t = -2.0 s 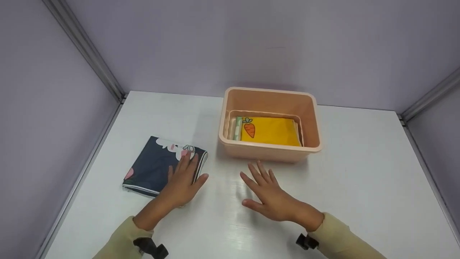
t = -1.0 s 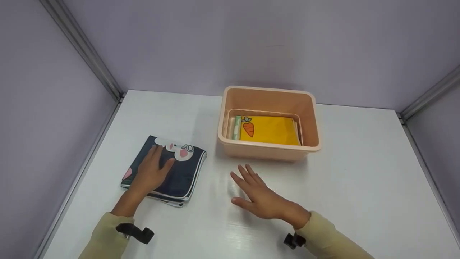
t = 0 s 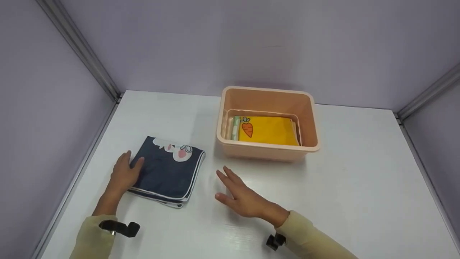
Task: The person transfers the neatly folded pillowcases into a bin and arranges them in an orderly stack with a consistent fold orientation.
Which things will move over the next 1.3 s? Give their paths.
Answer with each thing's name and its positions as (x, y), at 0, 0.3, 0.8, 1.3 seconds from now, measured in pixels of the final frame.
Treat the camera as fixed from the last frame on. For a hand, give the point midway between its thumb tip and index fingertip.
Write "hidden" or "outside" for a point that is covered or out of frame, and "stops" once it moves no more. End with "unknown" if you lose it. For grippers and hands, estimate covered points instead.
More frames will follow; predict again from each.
right hand: (217, 180) (214, 177) (209, 170) (208, 168)

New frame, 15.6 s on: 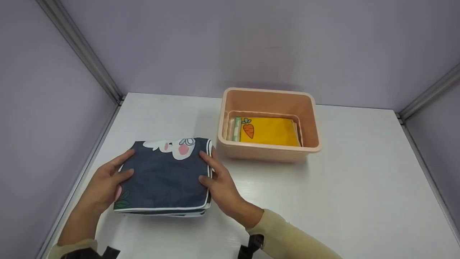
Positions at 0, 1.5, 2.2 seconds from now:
folded navy pillowcase with rabbit print: (166, 175) (177, 175) (183, 174)
left hand: (138, 158) (145, 155) (151, 156)
right hand: (202, 163) (215, 162) (221, 162)

